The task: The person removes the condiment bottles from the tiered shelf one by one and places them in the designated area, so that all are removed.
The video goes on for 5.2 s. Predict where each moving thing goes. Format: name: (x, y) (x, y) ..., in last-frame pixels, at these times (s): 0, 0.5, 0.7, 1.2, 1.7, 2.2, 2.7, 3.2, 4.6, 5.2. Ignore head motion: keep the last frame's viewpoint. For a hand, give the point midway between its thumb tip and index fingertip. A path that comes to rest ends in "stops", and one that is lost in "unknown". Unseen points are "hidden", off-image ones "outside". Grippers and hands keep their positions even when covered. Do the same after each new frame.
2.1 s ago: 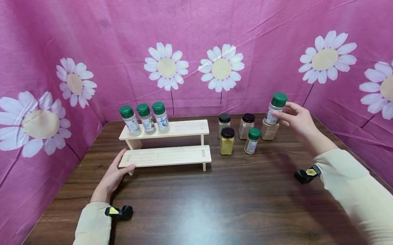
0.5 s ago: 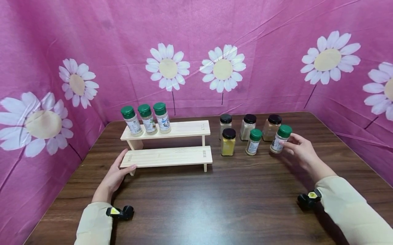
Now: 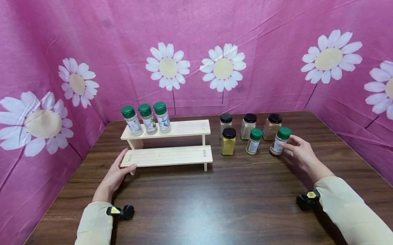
right hand: (288, 141) (287, 143) (287, 143) (286, 141) (288, 138) (290, 132) (291, 123) (287, 115) (247, 100) (228, 101)

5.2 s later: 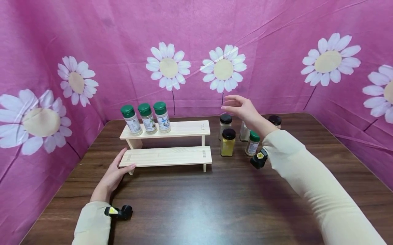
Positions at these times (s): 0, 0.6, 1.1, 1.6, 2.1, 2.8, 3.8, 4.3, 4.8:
green-capped spice bottle: (162, 117) (162, 117) (162, 117) (162, 117) (162, 117) (163, 117) (166, 117) (177, 116) (190, 114)
right hand: (228, 102) (209, 105) (192, 110) (181, 113) (171, 113) (163, 114) (165, 112) (176, 111) (191, 109)

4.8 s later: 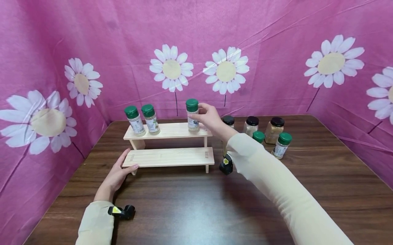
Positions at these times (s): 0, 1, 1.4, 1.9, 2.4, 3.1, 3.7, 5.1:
green-capped spice bottle: (193, 115) (222, 115) (230, 123) (232, 131) (236, 145) (235, 156) (233, 160) (232, 160)
right hand: (193, 110) (224, 112) (234, 119) (236, 129) (241, 143) (239, 154) (237, 159) (236, 153)

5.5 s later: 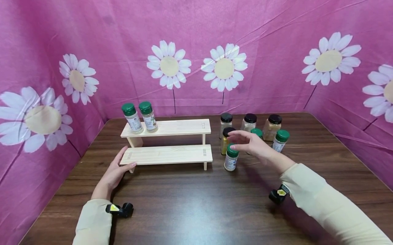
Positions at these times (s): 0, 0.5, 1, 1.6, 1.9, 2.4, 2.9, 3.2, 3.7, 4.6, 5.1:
right hand: (234, 141) (231, 130) (226, 118) (213, 103) (203, 98) (186, 97) (172, 99) (165, 103) (158, 111) (151, 114) (148, 114)

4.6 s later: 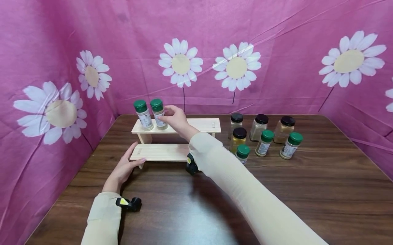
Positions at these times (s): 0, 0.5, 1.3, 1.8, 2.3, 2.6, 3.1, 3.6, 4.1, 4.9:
green-capped spice bottle: (159, 114) (160, 114) (169, 110) (181, 106) (193, 106) (200, 106) (212, 107) (222, 111) (235, 117) (258, 124)
right hand: (162, 112) (159, 112) (169, 107) (181, 103) (194, 102) (201, 102) (215, 104) (225, 108) (238, 114) (260, 123)

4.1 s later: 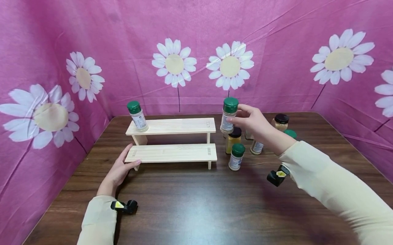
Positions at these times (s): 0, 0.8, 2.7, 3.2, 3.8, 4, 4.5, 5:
green-capped spice bottle: (228, 116) (251, 122) (266, 154) (267, 157) stops
right hand: (232, 113) (254, 121) (272, 154) (272, 158) (272, 159) (272, 159) (274, 157) (275, 148)

